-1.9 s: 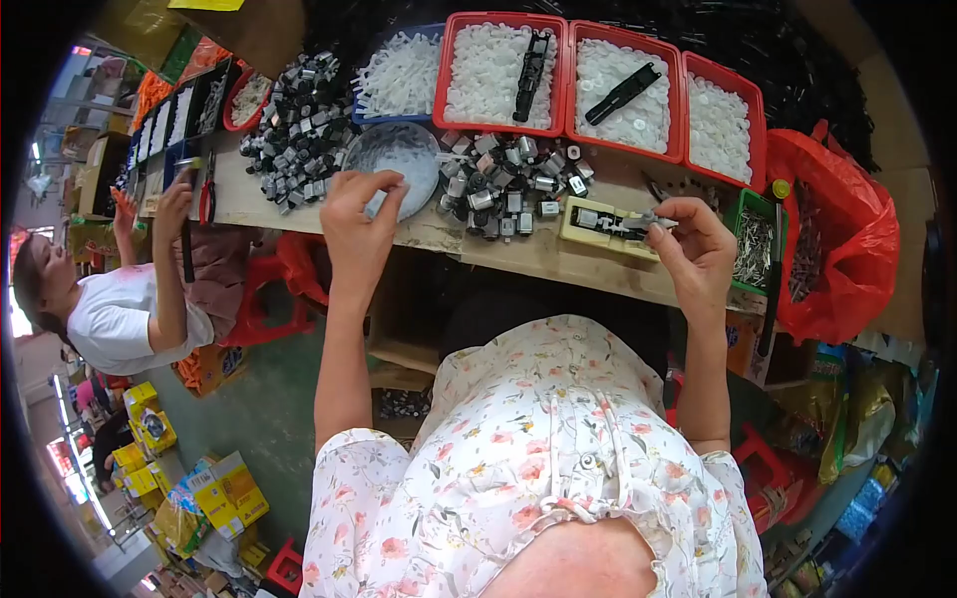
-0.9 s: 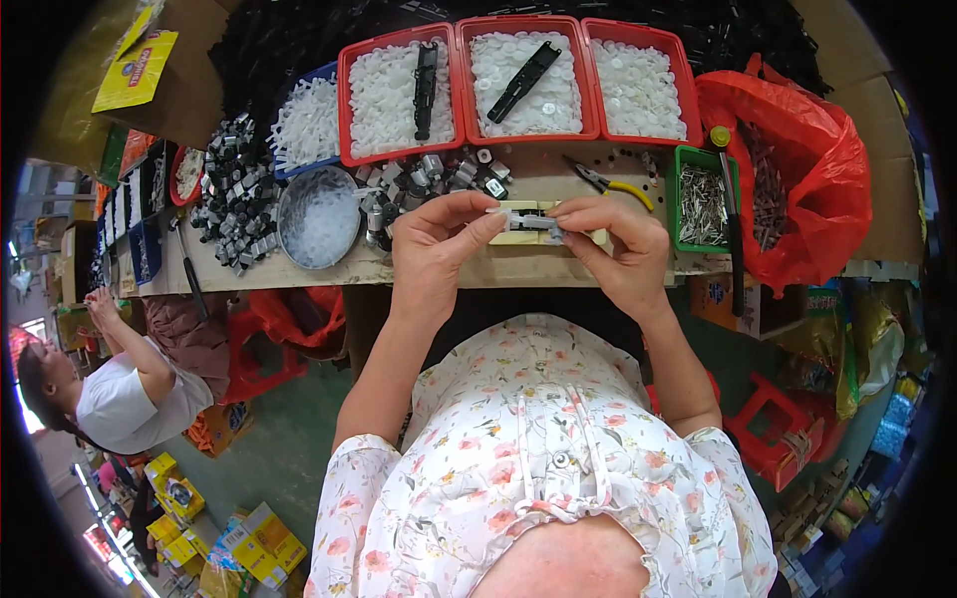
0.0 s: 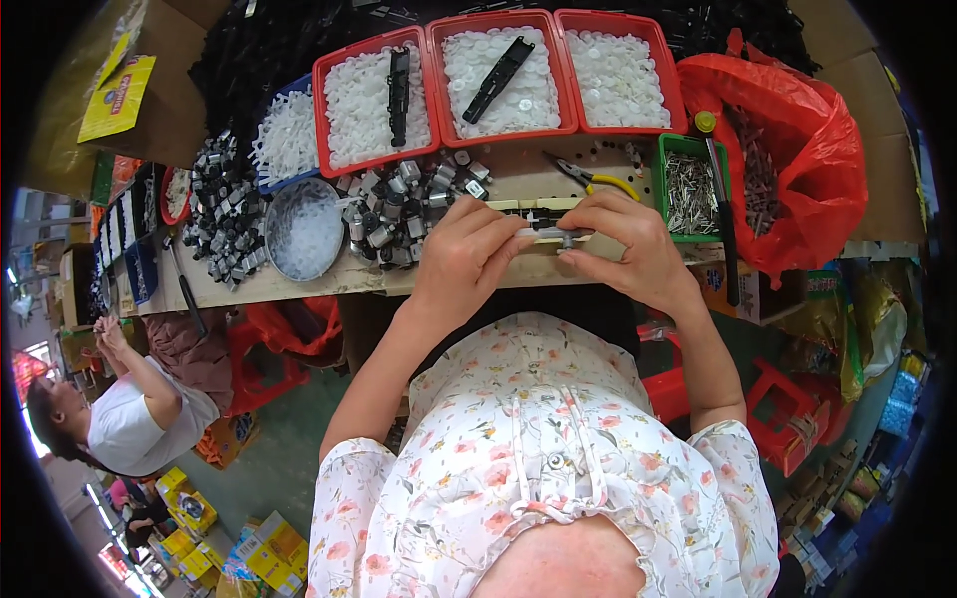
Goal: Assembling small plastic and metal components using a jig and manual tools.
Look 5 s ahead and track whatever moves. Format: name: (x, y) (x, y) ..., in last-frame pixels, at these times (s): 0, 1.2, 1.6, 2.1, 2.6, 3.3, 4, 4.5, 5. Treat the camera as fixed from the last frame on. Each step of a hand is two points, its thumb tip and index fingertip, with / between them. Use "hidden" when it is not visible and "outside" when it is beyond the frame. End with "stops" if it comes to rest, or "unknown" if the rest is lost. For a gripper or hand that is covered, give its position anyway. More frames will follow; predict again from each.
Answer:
small mallet with yellow head: (722, 194) (722, 194) (722, 194) (722, 194) (722, 194) (722, 194) (722, 194) (726, 182) (662, 244)
grey plastic gear and lever piece: (553, 235) (562, 219) (564, 217) (564, 217) hidden hidden hidden hidden hidden
left hand: (521, 242)/(524, 220) (538, 228)/(542, 215) (538, 228)/(541, 211) (532, 216)/(533, 179) (531, 181)/(534, 152) (452, 209)/(423, 179) (522, 244)/(533, 219) stops
right hand: (569, 259)/(568, 225) (587, 234)/(579, 212) (635, 94)/(625, 73) (666, 7)/outside (575, 191)/(553, 175) (557, 233)/(550, 201) (560, 229)/(552, 198) (718, 175)/(726, 162) (641, 254)/(645, 208)

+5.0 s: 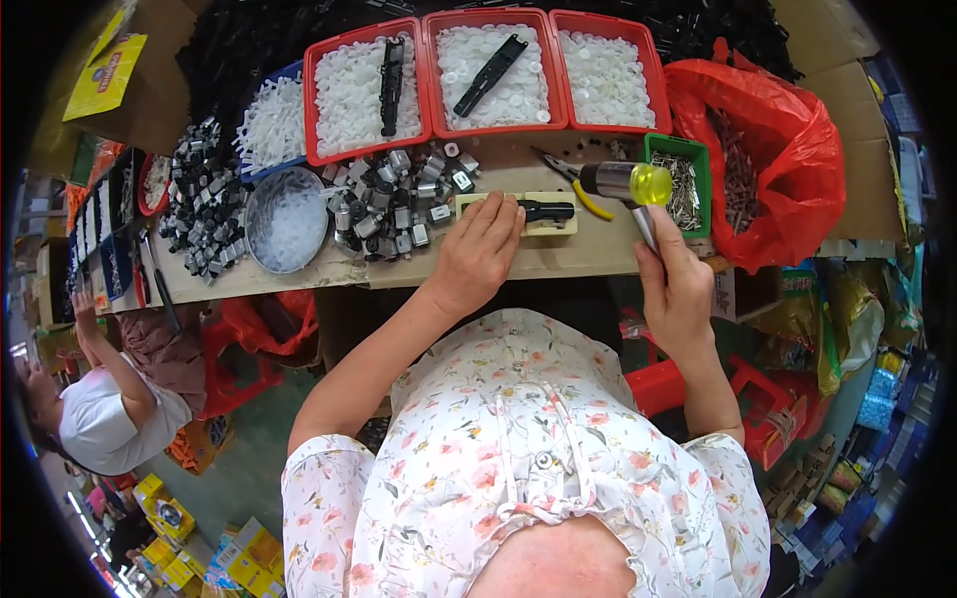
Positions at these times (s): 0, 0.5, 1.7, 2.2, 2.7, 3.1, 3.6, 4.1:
small mallet with yellow head: (652, 236) (601, 233) (586, 244) (673, 198) (691, 130) (705, 153) stops
yellow-handled pliers: (573, 178) (573, 178) (573, 178) (573, 178) (573, 178) (573, 178) (590, 179) (584, 224)
black plastic housing cover: (532, 211) (532, 211) (532, 211) (532, 211) (532, 211) (537, 207) (512, 213) (517, 217)
left hand: (505, 233)/(518, 212) (534, 257)/(536, 221) (501, 247)/(506, 223) (523, 238)/(525, 213) (521, 232)/(527, 209) (523, 224)/(530, 189) (523, 236)/(518, 198) (531, 222)/(521, 202)
right hand: (630, 246)/(636, 201) (610, 247)/(604, 214) (596, 250)/(583, 215) (664, 202)/(665, 178) (686, 129)/(693, 118) (623, 185)/(626, 167) (603, 199)/(604, 190) (611, 252)/(591, 229)

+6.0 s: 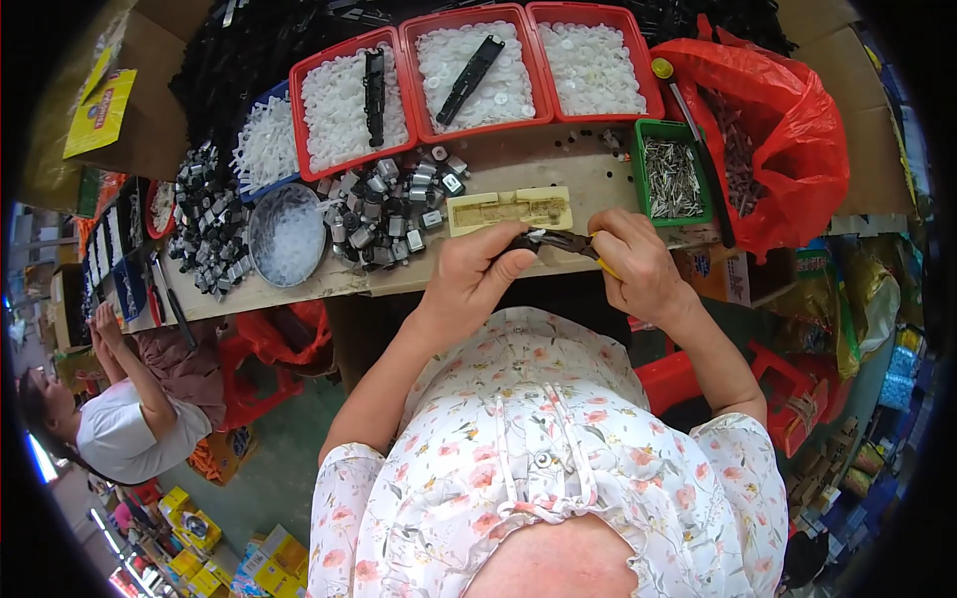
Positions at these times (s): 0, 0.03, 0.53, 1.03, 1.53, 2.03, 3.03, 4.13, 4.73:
yellow-handled pliers: (586, 245) (586, 246) (581, 243) (582, 252) (580, 246) (586, 272) (575, 170) (562, 168) (562, 168)
black plastic housing base: (519, 244) (519, 244) (518, 244) (525, 240) (513, 243) (505, 303) hidden hidden hidden
black plastic housing cover: (519, 242) (519, 243) (519, 242) (524, 239) (515, 240) (502, 301) hidden hidden hidden
long black plastic housing half: (470, 79) (470, 79) (470, 79) (470, 79) (470, 79) (470, 79) (471, 74) (505, 213) (491, 214)
left hand: (530, 253)/(521, 230) (528, 255)/(523, 236) (535, 258)/(529, 224) (539, 261)/(532, 235) (527, 253)/(521, 232) (531, 264)/(545, 286) (474, 110)/(461, 108) (419, 265)/(417, 245) (386, 282)/(385, 265)
right hand: (605, 258)/(606, 252) (606, 258)/(608, 252) (611, 265)/(595, 243) (603, 271)/(597, 258) (601, 270)/(597, 259) (601, 278)/(597, 271) (589, 208)/(588, 173) (535, 228)/(518, 207) (519, 228)/(494, 205)

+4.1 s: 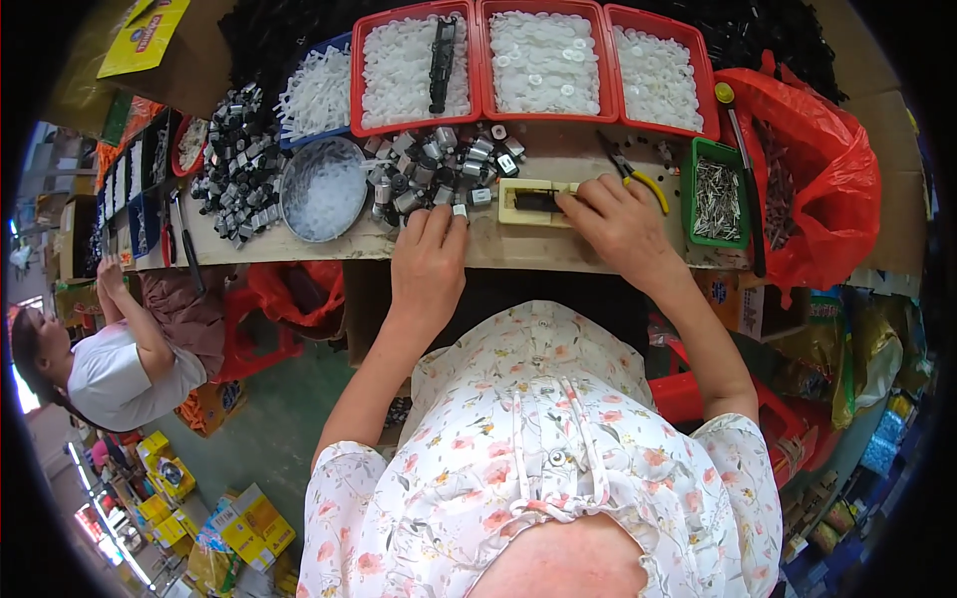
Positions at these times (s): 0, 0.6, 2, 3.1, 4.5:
left hand: (457, 240)/(459, 220) (421, 252)/(425, 234) (500, 211)/(495, 188) (416, 132)/(426, 109) (540, 205)/(543, 203)
right hand: (580, 222)/(568, 199) (565, 220)/(545, 193) (534, 211)/(537, 187) (714, 200)/(717, 188) (580, 205)/(594, 202)

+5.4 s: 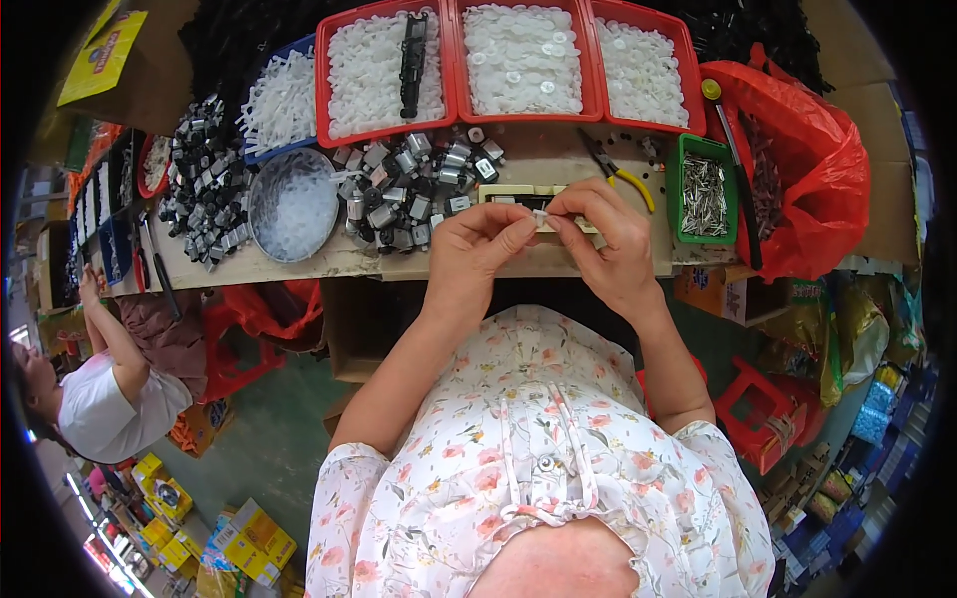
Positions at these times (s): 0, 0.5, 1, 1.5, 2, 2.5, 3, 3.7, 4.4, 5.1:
small white plastic gear: (540, 218) (518, 205) (521, 206) (523, 205) (523, 205) (523, 205) (523, 205) hidden hidden hidden
round white plastic gear: hidden hidden hidden hidden hidden hidden (574, 136) (593, 178) (598, 188) (599, 197)
thin metal pin: hidden hidden hidden hidden hidden hidden (653, 162) (601, 179) (602, 196) (601, 204)
left hand: (526, 225)/(524, 216) (515, 240)/(517, 215) (519, 236)/(523, 216) (524, 236)/(524, 212) (492, 79)/(499, 77) (503, 77)/(502, 76) (566, 130)/(569, 127) (588, 180)/(587, 168) (585, 195)/(586, 176) (588, 199)/(590, 187)
right hand: (554, 221)/(557, 209) (539, 205)/(538, 193) (539, 206)/(538, 190) (608, 181)/(610, 169) (699, 178)/(700, 168) (695, 176)/(701, 172) (656, 169)/(658, 166) (602, 180)/(613, 175) (591, 208)/(607, 202) (596, 216)/(612, 208)

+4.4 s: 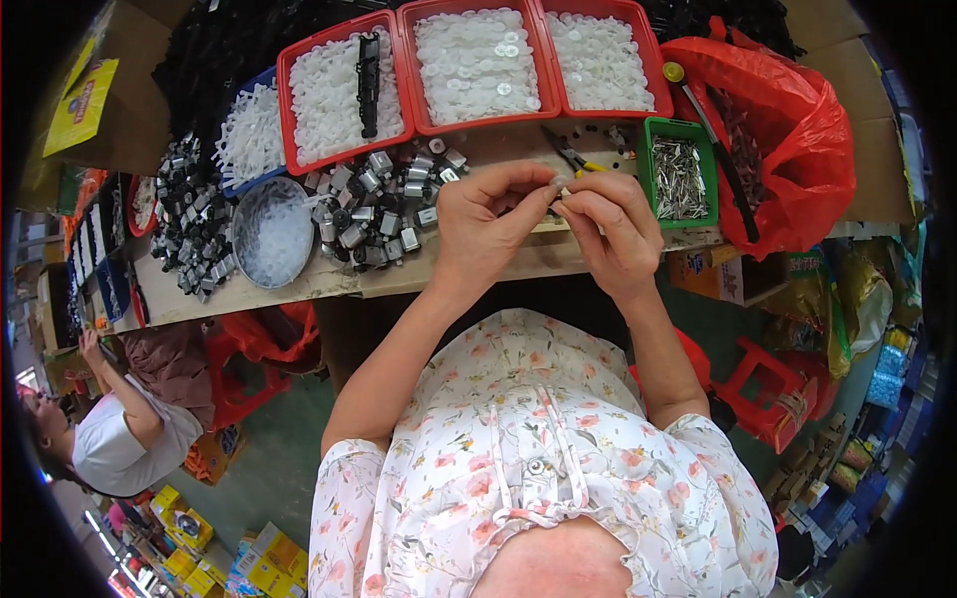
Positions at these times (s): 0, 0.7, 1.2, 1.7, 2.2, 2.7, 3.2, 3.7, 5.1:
round white plastic gear: (561, 184) (563, 193) (560, 189) (527, 209) (497, 208) (500, 207) (501, 203) hidden hidden
thin metal pin: (564, 191) (564, 200) (568, 189) (529, 214) hidden hidden hidden hidden hidden
left hand: (549, 192)/(549, 173) (552, 196)/(553, 184) (535, 208)/(540, 189) (521, 228)/(514, 195) (496, 243)/(499, 222) (490, 242)/(503, 222) (491, 237)/(500, 217) (541, 164)/(549, 144) (577, 42)/(579, 34)
right hand: (555, 205)/(569, 197) (562, 212)/(574, 202) (566, 198)/(574, 182) (537, 214)/(539, 201) (519, 215)/(516, 203) (518, 216)/(514, 201) (523, 215)/(510, 197) (681, 179)/(684, 170) (682, 400)/(679, 399)

